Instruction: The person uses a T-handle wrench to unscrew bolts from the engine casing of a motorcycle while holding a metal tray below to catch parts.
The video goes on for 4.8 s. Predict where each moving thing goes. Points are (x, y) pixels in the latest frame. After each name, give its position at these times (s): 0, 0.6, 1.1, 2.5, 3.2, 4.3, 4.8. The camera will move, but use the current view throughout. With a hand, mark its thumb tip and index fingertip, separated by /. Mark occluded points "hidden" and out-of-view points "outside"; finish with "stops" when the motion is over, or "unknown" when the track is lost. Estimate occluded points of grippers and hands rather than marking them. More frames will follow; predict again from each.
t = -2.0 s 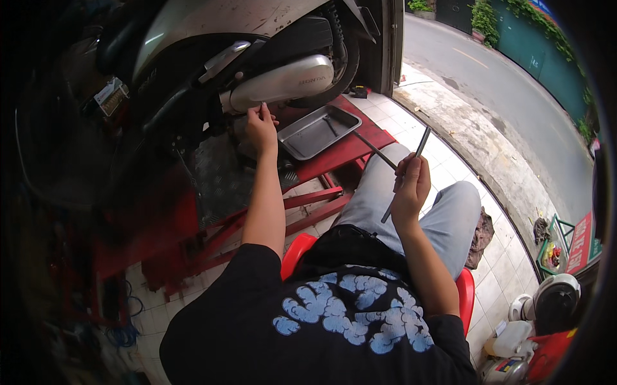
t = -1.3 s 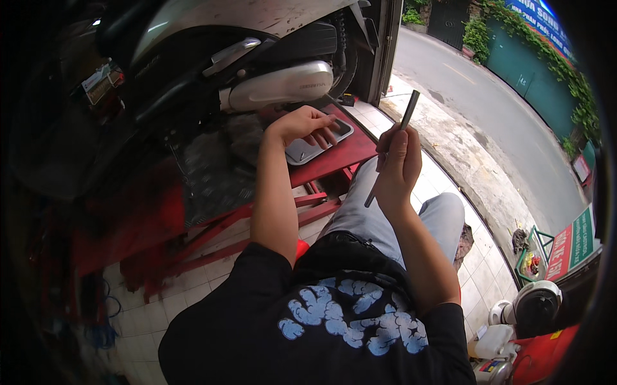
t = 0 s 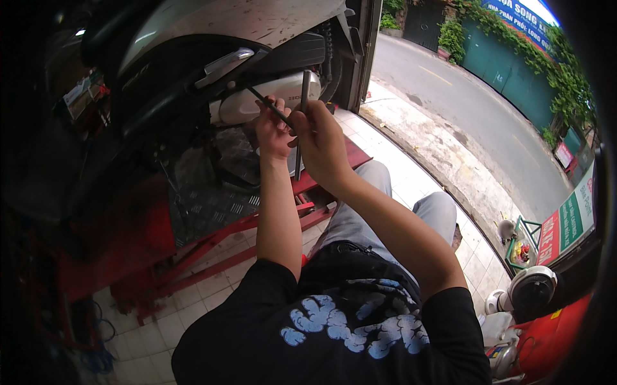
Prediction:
metal T-handle wrench: (287, 119) (276, 109) (279, 105) (294, 120) (304, 124) (284, 133) (274, 107)
left hand: (260, 101)/(273, 99) (286, 109)/(299, 107) (287, 109)/(302, 105) (266, 104)/(284, 94) (266, 104)/(286, 95) (256, 108)/(272, 99) (268, 105)/(281, 98)
right hand: (294, 118)/(296, 112) (304, 131)/(297, 116) (298, 136)/(295, 105) (329, 143)/(332, 122) (322, 140)/(328, 107) (328, 182)/(333, 149) (293, 132)/(291, 110)

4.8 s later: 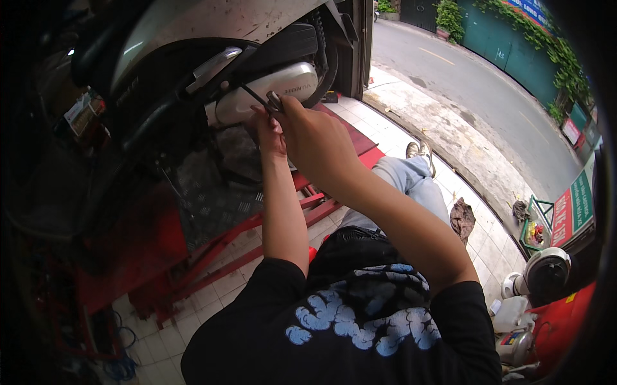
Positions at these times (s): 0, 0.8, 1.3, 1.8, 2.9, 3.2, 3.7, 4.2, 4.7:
metal T-handle wrench: (267, 104) (303, 103) (309, 103) (283, 104) (308, 114) (301, 107) (299, 124) (303, 122) (297, 120)
left hand: (262, 102)/(274, 93) (273, 99)/(293, 89) (277, 97)/(296, 86) (259, 98)/(273, 94) (267, 99)/(283, 91) (268, 98)/(282, 90) (256, 100)/(271, 94) (257, 101)/(272, 92) (273, 108)/(293, 102)
right hand: (286, 127)/(282, 105) (308, 126)/(316, 110) (337, 122)/(333, 137) (307, 163)/(311, 107) (294, 166)/(294, 140) (329, 145)/(333, 140) (311, 177)/(306, 149) (299, 166)/(289, 147) (302, 169)/(282, 151)

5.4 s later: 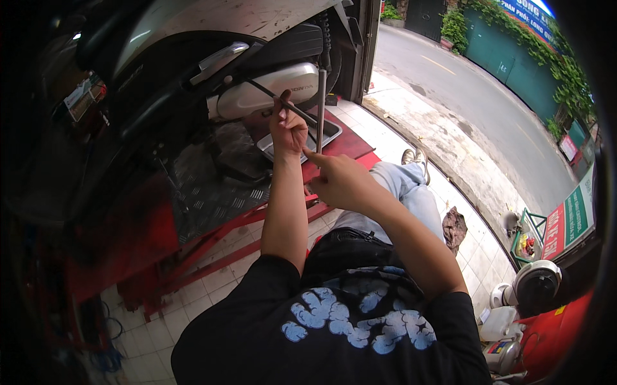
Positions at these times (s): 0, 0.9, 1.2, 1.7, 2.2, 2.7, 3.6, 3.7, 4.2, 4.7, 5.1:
metal T-handle wrench: (303, 114) (290, 124) (300, 125) (338, 134) (374, 147) (368, 149) (360, 148) (354, 143) (321, 114) (328, 102) (320, 98)
left hand: (272, 100)/(288, 90) (260, 104)/(274, 94) (262, 101)/(275, 93) (304, 96)/(318, 104) (257, 86)/(257, 91) (238, 77)/(237, 85) (302, 138)/(300, 146) (311, 118)/(313, 127) (294, 91)/(312, 92) (310, 89)/(326, 93) (306, 89)/(321, 93)
right hand: (320, 179)/(312, 149) (313, 181)/(292, 133) (339, 162)/(340, 125) (365, 151)/(364, 131) (383, 158)/(376, 141) (379, 162)/(369, 146) (373, 159)/(363, 145) (367, 151)/(358, 138) (332, 118)/(318, 109) (337, 99)/(324, 93) (327, 102)/(317, 96)

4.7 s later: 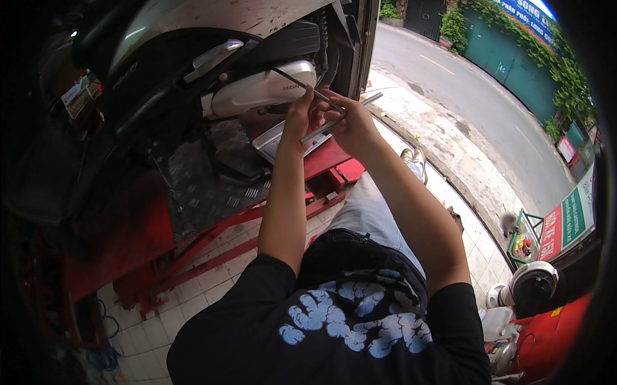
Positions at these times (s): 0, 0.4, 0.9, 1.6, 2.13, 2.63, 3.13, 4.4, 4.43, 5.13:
metal T-handle wrench: (325, 99) (317, 96) (308, 93) (324, 106) (320, 107) (324, 106) (318, 106) (319, 108) (319, 106) (311, 95)
left hand: (308, 86)/(323, 90) (303, 86)/(319, 90) (303, 87)/(324, 94) (305, 86)/(327, 94) (303, 91)/(328, 100) (306, 92)/(327, 98) (306, 92)/(322, 98) (297, 90)/(309, 92) (297, 89)/(309, 91) (308, 93)/(323, 98)
right hand: (334, 97)/(321, 91) (324, 99)/(314, 93) (316, 114)/(323, 87) (322, 171)/(316, 127) (310, 177)/(305, 135) (320, 178)/(321, 158) (345, 149)/(354, 130) (316, 171)/(314, 143) (316, 173)/(317, 147) (331, 120)/(333, 92)

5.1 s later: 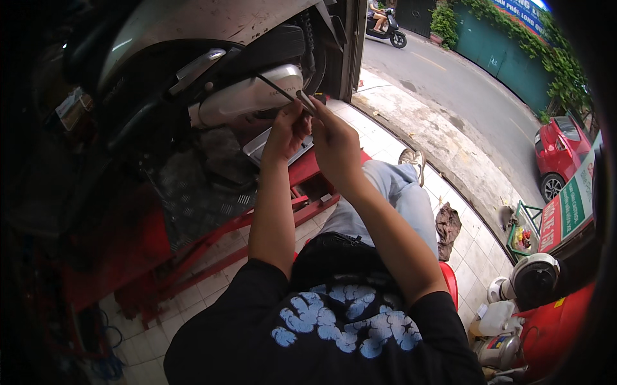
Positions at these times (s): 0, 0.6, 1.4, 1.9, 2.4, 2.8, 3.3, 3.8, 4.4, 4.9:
metal T-handle wrench: (294, 100) (311, 111) (312, 112) (312, 112) (309, 113) (303, 111) (308, 116) (306, 119) (306, 112) (314, 112)
left hand: (292, 98)/(308, 102) (297, 99)/(310, 100) (290, 99)/(306, 98) (286, 96)/(302, 94) (282, 96)/(299, 93) (279, 96)/(296, 93) (278, 95)/(293, 94) (275, 97)/(289, 94) (281, 97)/(298, 95) (289, 96)/(307, 98)
right hand: (315, 125)/(315, 97) (342, 136)/(348, 112) (325, 143)/(332, 103) (332, 137)/(338, 102) (336, 142)/(339, 112) (331, 158)/(330, 127) (340, 149)/(341, 116) (346, 154)/(344, 129) (314, 140)/(307, 123) (321, 168)/(307, 147)

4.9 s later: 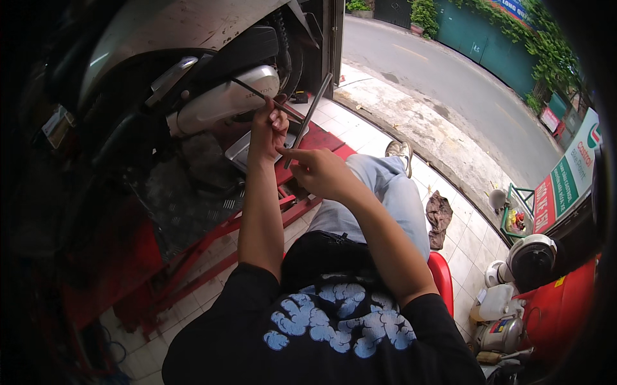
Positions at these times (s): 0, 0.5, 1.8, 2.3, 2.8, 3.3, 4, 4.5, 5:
metal T-handle wrench: (291, 112) (287, 111) (274, 103) (287, 108) (287, 107) (288, 113) (286, 117) stops
left hand: (266, 98)/(284, 98) (263, 99)/(283, 96) (259, 100)/(281, 100) (268, 96)/(289, 94) (265, 96)/(285, 95) (258, 97)/(278, 93) (254, 98)/(272, 94) stops
right hand: (302, 167)/(286, 147) (307, 163)/(293, 119) (291, 116)/(293, 90) (307, 145)/(308, 124) (310, 150)/(307, 137) (312, 147)/(310, 119) (297, 179)/(283, 147) (309, 180)/(289, 146) (300, 158)/(302, 120)

